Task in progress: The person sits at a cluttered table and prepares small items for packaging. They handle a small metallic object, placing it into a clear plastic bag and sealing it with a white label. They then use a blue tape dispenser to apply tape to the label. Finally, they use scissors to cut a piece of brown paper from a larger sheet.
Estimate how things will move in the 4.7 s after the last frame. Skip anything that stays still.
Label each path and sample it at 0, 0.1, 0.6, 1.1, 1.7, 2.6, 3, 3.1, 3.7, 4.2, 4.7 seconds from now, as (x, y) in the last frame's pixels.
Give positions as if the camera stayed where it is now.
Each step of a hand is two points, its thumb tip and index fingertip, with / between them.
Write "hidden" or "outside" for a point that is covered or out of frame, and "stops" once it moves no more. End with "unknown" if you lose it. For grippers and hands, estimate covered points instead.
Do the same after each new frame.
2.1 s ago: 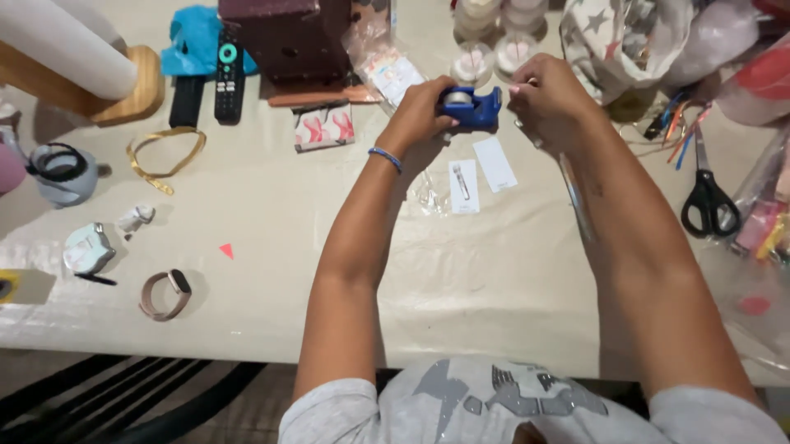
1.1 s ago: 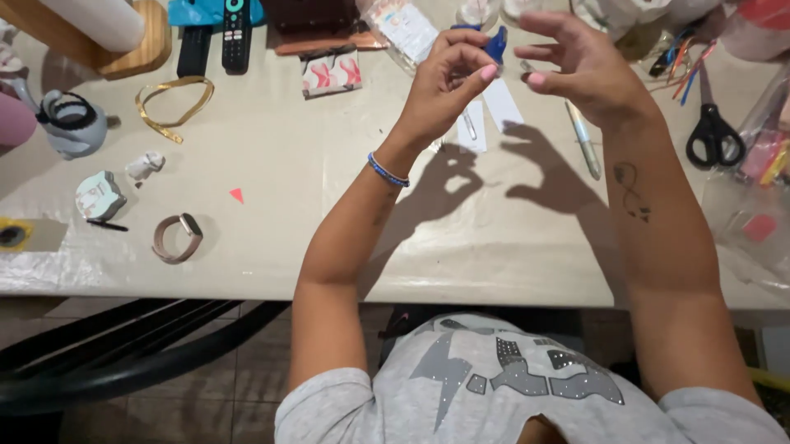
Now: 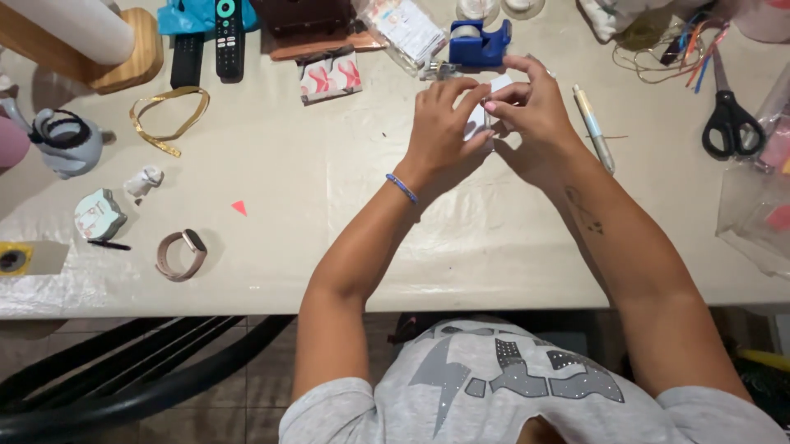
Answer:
silver metal hair clip: (486, 115) (490, 111) (505, 98) (502, 105) (478, 121) stops
left hand: (495, 130)/(486, 88) (498, 128)/(485, 84) (495, 111)/(503, 110) (499, 118)/(498, 120) (451, 114)/(455, 104) (478, 127)/(481, 126) (480, 135)/(482, 128) (483, 139)/(483, 127) (482, 140)/(479, 89) (486, 140)/(474, 113) (484, 140)/(470, 132)
right hand: (485, 102)/(500, 62) (490, 95)/(504, 57) (507, 76)/(521, 35) (500, 86)/(520, 36) (472, 89)/(486, 60) (475, 99)/(484, 70) (503, 82)/(504, 80) (506, 99)/(508, 104) (477, 118)/(483, 124) (488, 120)/(499, 129) (491, 126)/(499, 133)

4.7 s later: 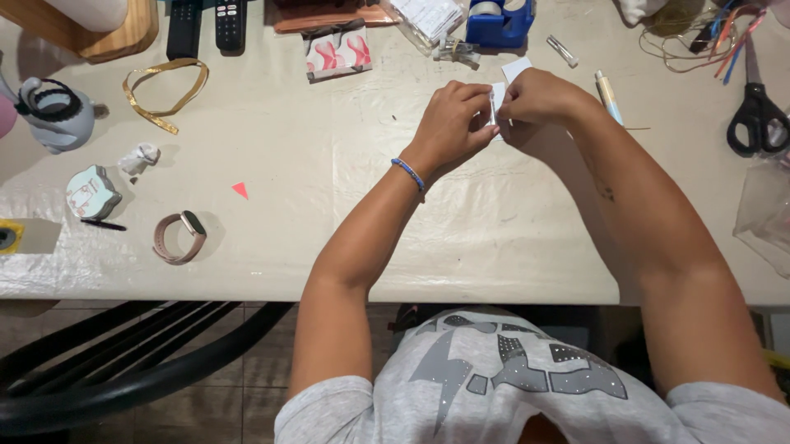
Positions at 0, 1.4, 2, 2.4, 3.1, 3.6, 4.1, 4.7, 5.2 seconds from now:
white backing card: (495, 111) (491, 121) (497, 121) (542, 90) (554, 127) (539, 129) (528, 133) (519, 130) (516, 121)
white backing card: (517, 69) (517, 100) (522, 93) stops
silver metal hair clip: (492, 109) (489, 116) (493, 118) (533, 99) (543, 124) (532, 127) (525, 129) (519, 119) (513, 109)
left hand: (496, 130)/(482, 121) (491, 152)/(489, 76) (497, 147)/(507, 77) (540, 139)/(509, 60) (525, 119)/(535, 77) (524, 126)/(532, 83) (521, 127)/(520, 106) (525, 129)/(517, 109) (516, 117)/(509, 107)
right hand: (503, 116)/(512, 123) (522, 108)/(526, 92) (503, 106)/(511, 77) (546, 83)/(577, 30) (567, 96)/(574, 60) (541, 116)/(548, 85) (535, 103)/(535, 98) (528, 100)/(530, 98) (518, 108)/(523, 93)

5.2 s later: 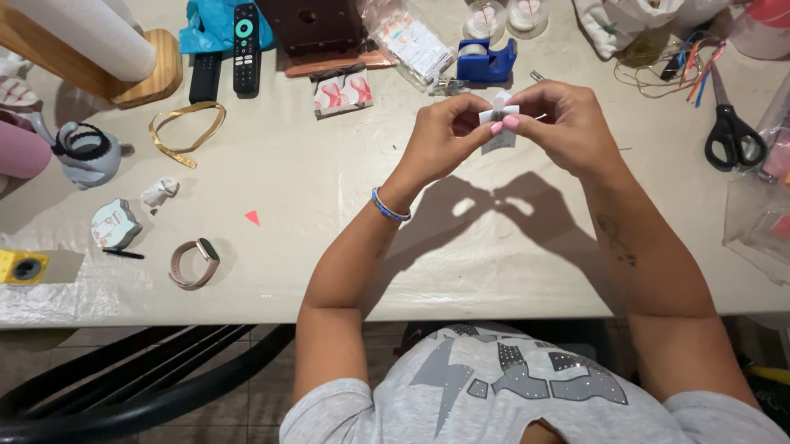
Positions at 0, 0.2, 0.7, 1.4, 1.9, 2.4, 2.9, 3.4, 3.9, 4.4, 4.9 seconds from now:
white backing card: (499, 126) (497, 122) (498, 120) (500, 116) (500, 118) (493, 113) (484, 115) (481, 104) (425, 103) (408, 121) (408, 121)
silver metal hair clip: (499, 121) (498, 115) (499, 121) (499, 118) (500, 121) (494, 124) (486, 127) (482, 112) (426, 107) (407, 119) (407, 119)
left hand: (502, 127)/(495, 119) (500, 126)/(492, 110) (493, 107)/(494, 106) (489, 106)/(494, 105) (489, 106)/(492, 96) (490, 105)/(491, 99) (495, 111)/(488, 94) (472, 90)/(477, 90) (419, 103)/(416, 90) (398, 93)/(388, 84) (419, 99)/(426, 89)
right hand: (503, 120)/(508, 107) (500, 114)/(505, 99) (506, 107)/(507, 103) (514, 93)/(519, 89) (508, 102)/(526, 75) (504, 103)/(510, 83) (501, 102)/(499, 87) (489, 116)/(494, 95) (544, 74)/(549, 57) (557, 70)/(566, 60) (568, 72)/(580, 61)

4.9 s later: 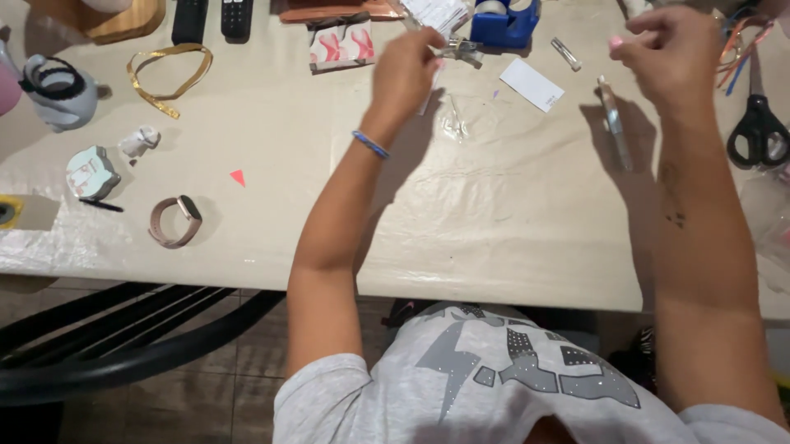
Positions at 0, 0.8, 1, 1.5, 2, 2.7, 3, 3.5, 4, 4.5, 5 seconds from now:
white backing card: (531, 84) (531, 84) (531, 84) (531, 84) (519, 100) (523, 112) stops
silver metal hair clip: (565, 53) (578, 59) (590, 73) (594, 64) (576, 80) (524, 108) stops
left hand: (435, 59)/(443, 48) (548, 57)/(558, 48) (553, 73)/(559, 66) (566, 85)/(568, 69) (520, 153)/(508, 127) (510, 166)/(496, 148) (509, 167)/(494, 151) (522, 175)/(524, 127) (527, 179)/(527, 124) stops
right hand: (605, 40)/(620, 29) (601, 62)/(611, 57) (618, 74)/(627, 69) (618, 54)/(634, 41) (585, 56)/(587, 51) (525, 83)/(526, 87) (525, 90)/(526, 91) (523, 93)/(528, 91) (530, 93)/(529, 92) (552, 64)/(562, 64) (520, 99)/(528, 91)

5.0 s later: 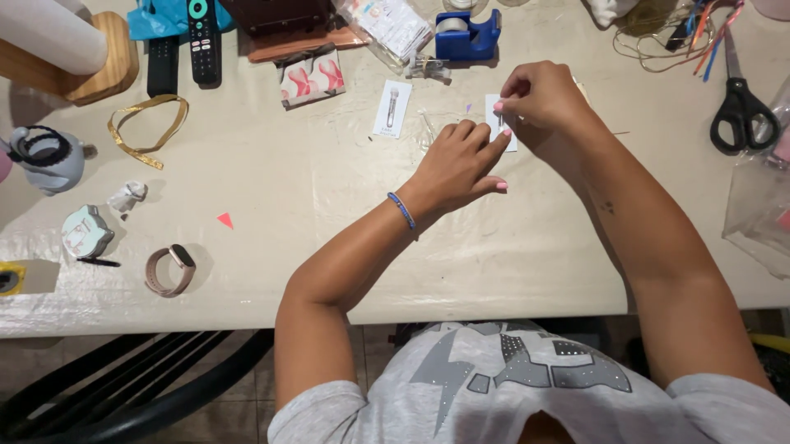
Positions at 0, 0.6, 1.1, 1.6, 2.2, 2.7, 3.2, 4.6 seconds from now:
blue tape dispenser: (467, 37) (467, 37) (467, 37) (476, 38) (475, 38) (475, 39) (475, 36) (464, 53)
left hand: (512, 189)/(508, 135) (513, 183)/(510, 134) (506, 176)/(504, 134) (466, 53)/outside (459, 56)/(466, 1) (460, 57)/(461, 7) (460, 58)/outside (488, 122)/(482, 135)
right hand: (496, 109)/(503, 101) (496, 106)/(502, 101) (511, 94)/(513, 89) (485, 12)/(492, 13) (478, 23)/(495, 25) (529, 17)/(541, 23) outside (507, 126)/(516, 108)

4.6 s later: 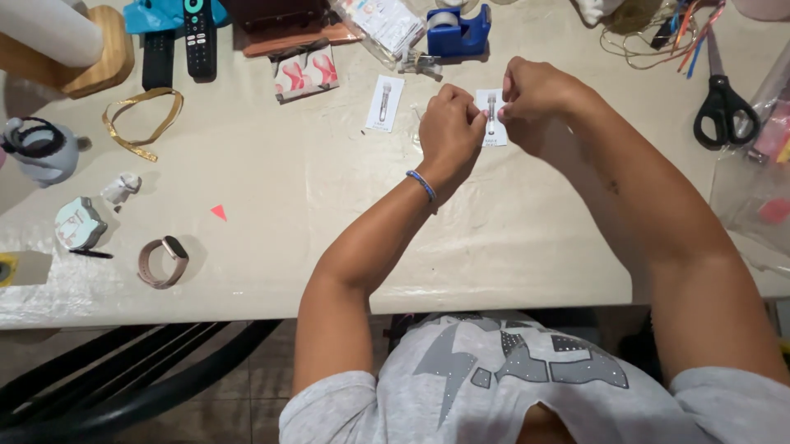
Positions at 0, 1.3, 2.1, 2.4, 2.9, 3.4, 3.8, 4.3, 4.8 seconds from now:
white backing card: (491, 117) (491, 113) (511, 49) (507, 51) (505, 53) (504, 56) (453, 51) (361, 105) (350, 104)
silver metal hair clip: (491, 115) (492, 113) (512, 59) (507, 63) (504, 66) (506, 62) (454, 58) (363, 104) hidden
left hand: (482, 111)/(476, 123) (479, 80)/(481, 81) (494, 66)/(491, 66) (494, 65)/(488, 67) (492, 64)/(490, 57) (495, 63)/(497, 63) (441, 59)/(436, 64) (355, 107)/(348, 96) (418, 86)/(421, 62)
right hand: (500, 115)/(510, 97) (521, 85)/(517, 72) (527, 57)/(539, 44) (521, 59)/(532, 46) (515, 64)/(523, 57) (514, 65)/(525, 58) (500, 78)/(515, 51) (403, 102)/(403, 78) (478, 42)/(487, 10)

